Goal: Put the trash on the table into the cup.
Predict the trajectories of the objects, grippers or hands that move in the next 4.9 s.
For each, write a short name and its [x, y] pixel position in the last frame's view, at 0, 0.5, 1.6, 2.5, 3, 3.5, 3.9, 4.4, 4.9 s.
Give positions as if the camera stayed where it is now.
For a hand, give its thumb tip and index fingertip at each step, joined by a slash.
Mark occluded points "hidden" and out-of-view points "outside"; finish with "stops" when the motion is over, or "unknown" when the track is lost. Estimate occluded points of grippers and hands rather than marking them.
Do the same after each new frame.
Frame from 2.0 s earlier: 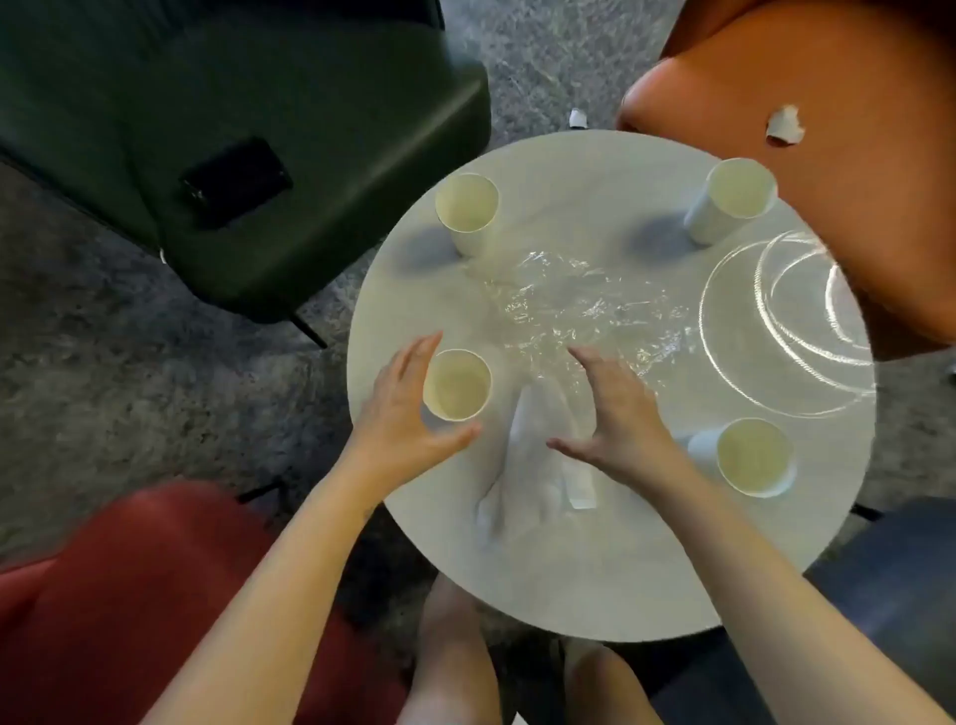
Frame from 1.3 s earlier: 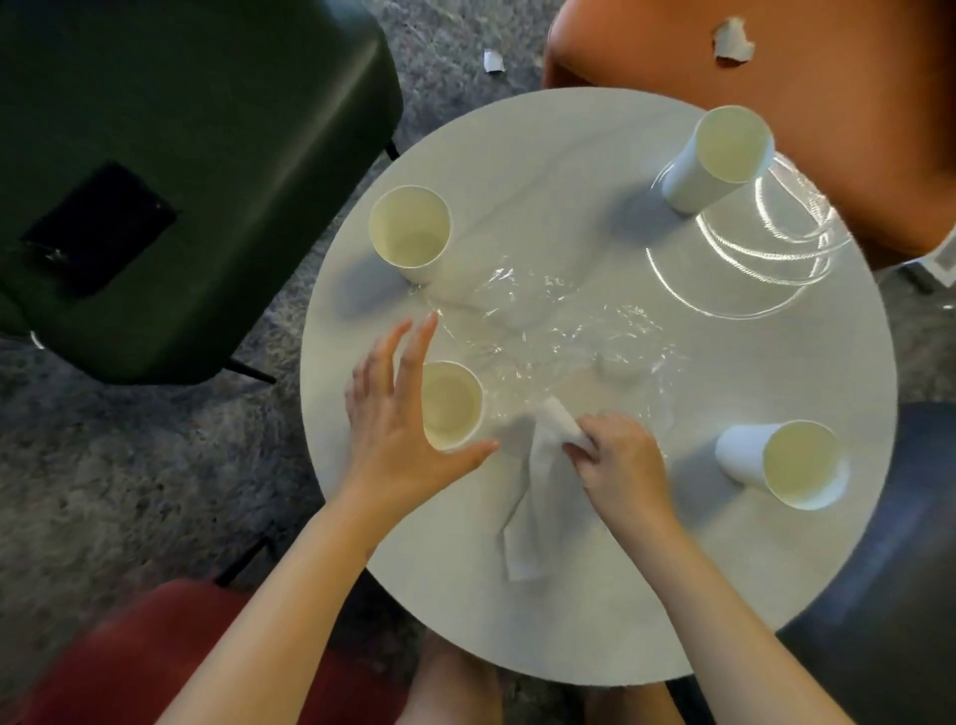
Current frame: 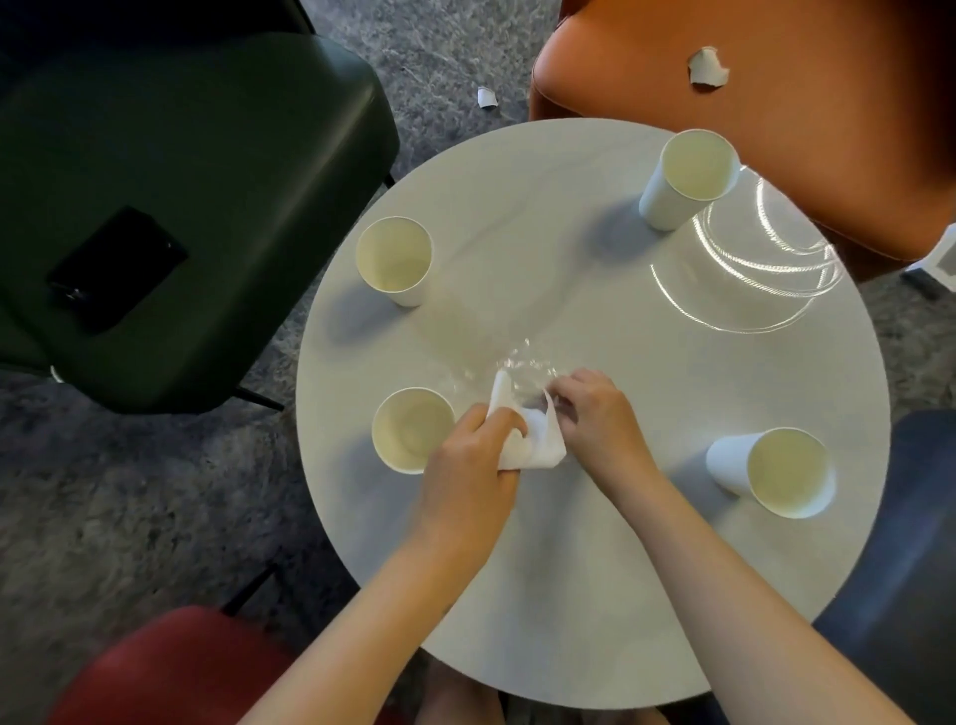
white paper napkin: [527, 431] [564, 393] [448, 391] [422, 426] [404, 418] [298, 237] [445, 266] [469, 228] [584, 209]
clear plastic wrapper: [529, 374] [597, 356] [466, 453] hidden hidden hidden hidden hidden hidden
white paper cup: [414, 431] [414, 431] [414, 431] [433, 421] [428, 418] [307, 228] [457, 260] [481, 218] [608, 190]
white paper cup: [396, 260] [396, 260] [396, 260] [396, 260] [396, 260] [398, 247] [485, 294] [469, 258] [672, 217]
white paper cup: [692, 176] [692, 176] [692, 176] [692, 176] [692, 176] [692, 176] [692, 176] [696, 175] [617, 302]
left hand: [506, 450]/[518, 439] [579, 404]/[599, 395] [455, 439]/[449, 415] [429, 475]/[401, 408] [441, 451]/[405, 379] [354, 260]/[274, 188] [494, 308]/[447, 210] [528, 270]/[471, 168] [657, 245]/[590, 130]
right hand: [562, 405]/[548, 403] [578, 456]/[569, 410] [453, 487]/[446, 408] [456, 454]/[429, 411] [476, 446]/[415, 438] [362, 283]/[400, 228] [426, 300]/[467, 244] [646, 168]/[756, 162] [557, 289]/[624, 239]

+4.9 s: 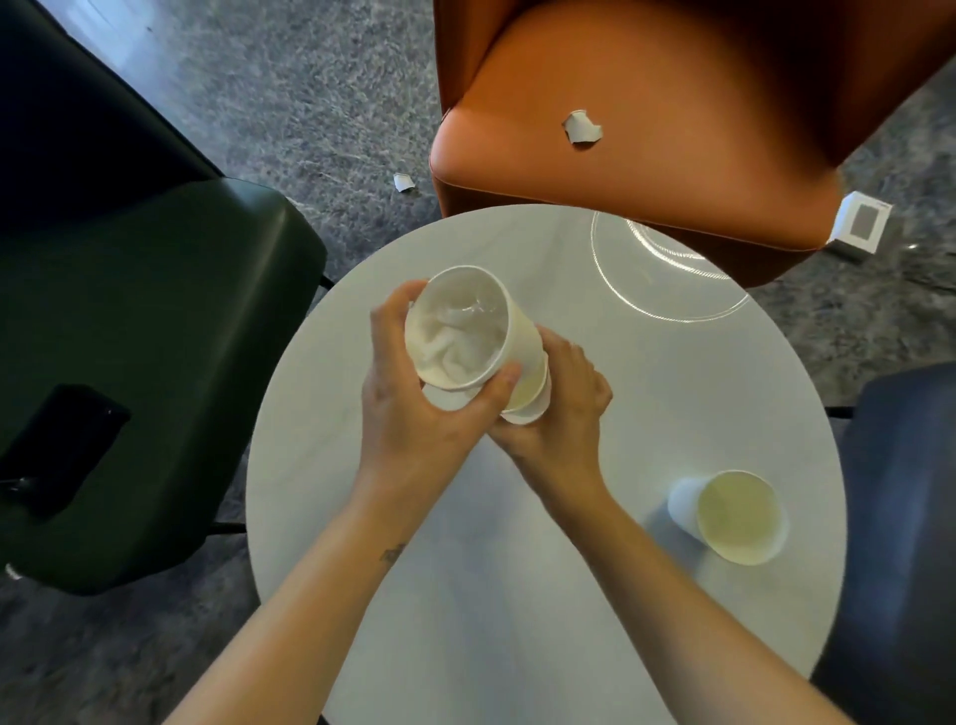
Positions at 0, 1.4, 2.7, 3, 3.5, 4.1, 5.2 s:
white paper cup: [462, 329] [897, 546] [698, 454] stops
white paper cup: [730, 516] [891, 552] hidden hidden hidden hidden hidden
left hand: [525, 362]/[433, 278] outside outside outside outside outside outside
right hand: [466, 397]/[518, 332] [870, 593]/[908, 505] outside outside outside outside outside

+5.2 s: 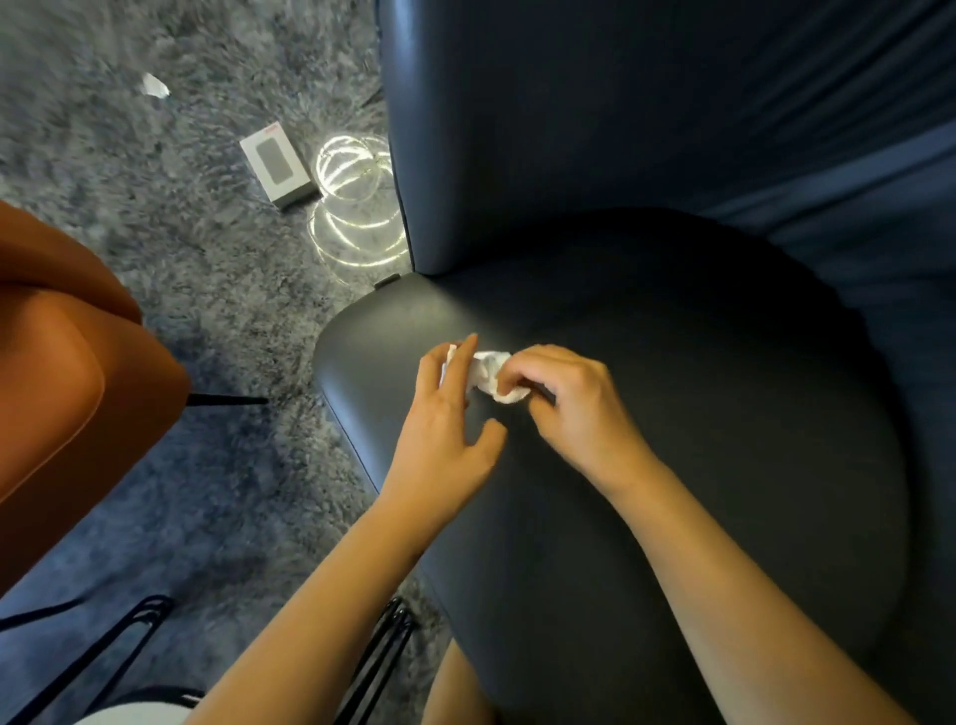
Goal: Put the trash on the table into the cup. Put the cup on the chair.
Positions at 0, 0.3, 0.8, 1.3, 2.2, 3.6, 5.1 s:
small crumpled tissue ball: [512, 389] [558, 464] outside outside outside hidden hidden
crumpled white tissue: [485, 371] [540, 527] outside outside outside hidden hidden
left hand: [494, 418]/[483, 333] [561, 557]/[568, 525] outside unknown
right hand: [531, 387]/[506, 384] [535, 520]/[553, 475] outside outside outside unknown

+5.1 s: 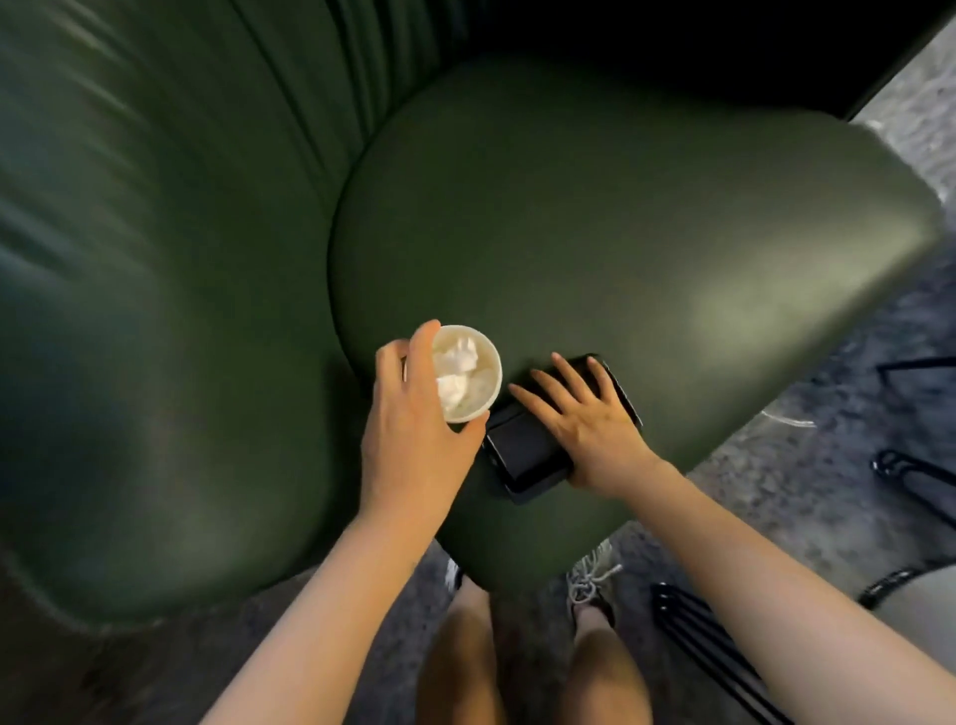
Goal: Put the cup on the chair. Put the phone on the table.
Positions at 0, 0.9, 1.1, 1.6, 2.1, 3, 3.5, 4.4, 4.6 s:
white paper cup: [460, 375] hidden hidden hidden outside outside stops
black phone-like tray: [556, 429] hidden hidden hidden outside outside stops

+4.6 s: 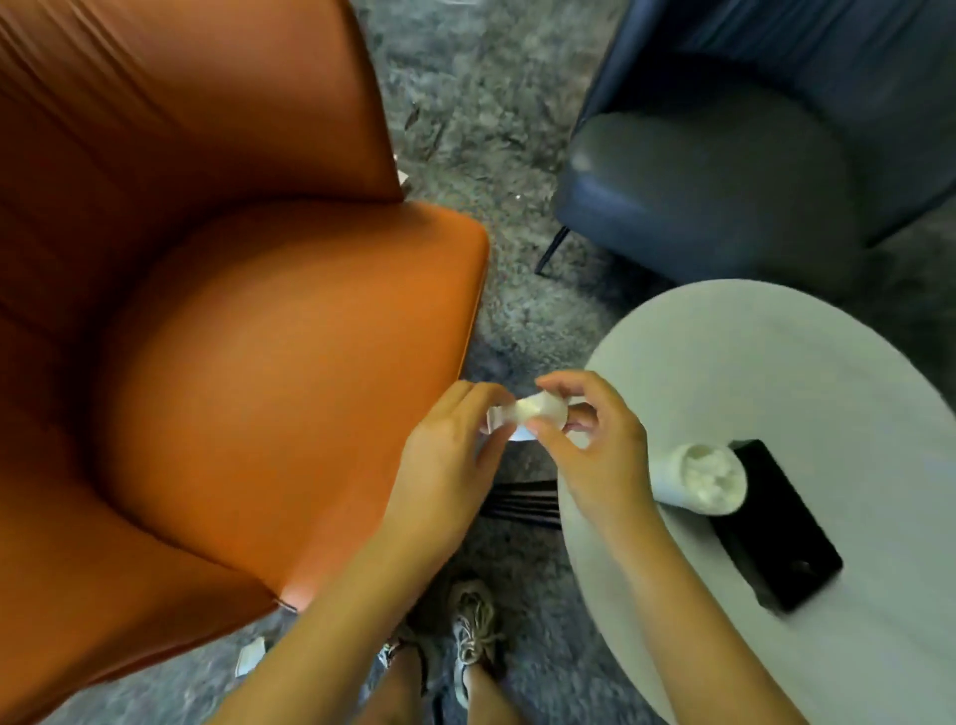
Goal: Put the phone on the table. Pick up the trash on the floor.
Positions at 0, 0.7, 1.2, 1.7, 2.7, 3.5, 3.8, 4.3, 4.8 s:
torn white paper scrap: [530, 414] [714, 459] [718, 468] hidden hidden hidden [727, 479] stops
left hand: [511, 429]/[510, 408] [664, 431]/[678, 398] [618, 425]/[631, 388] [333, 427]/[274, 336] unknown
right hand: [522, 421]/[536, 380] [708, 481]/[723, 468] [708, 487]/[729, 468] [424, 368]/[420, 295] unknown

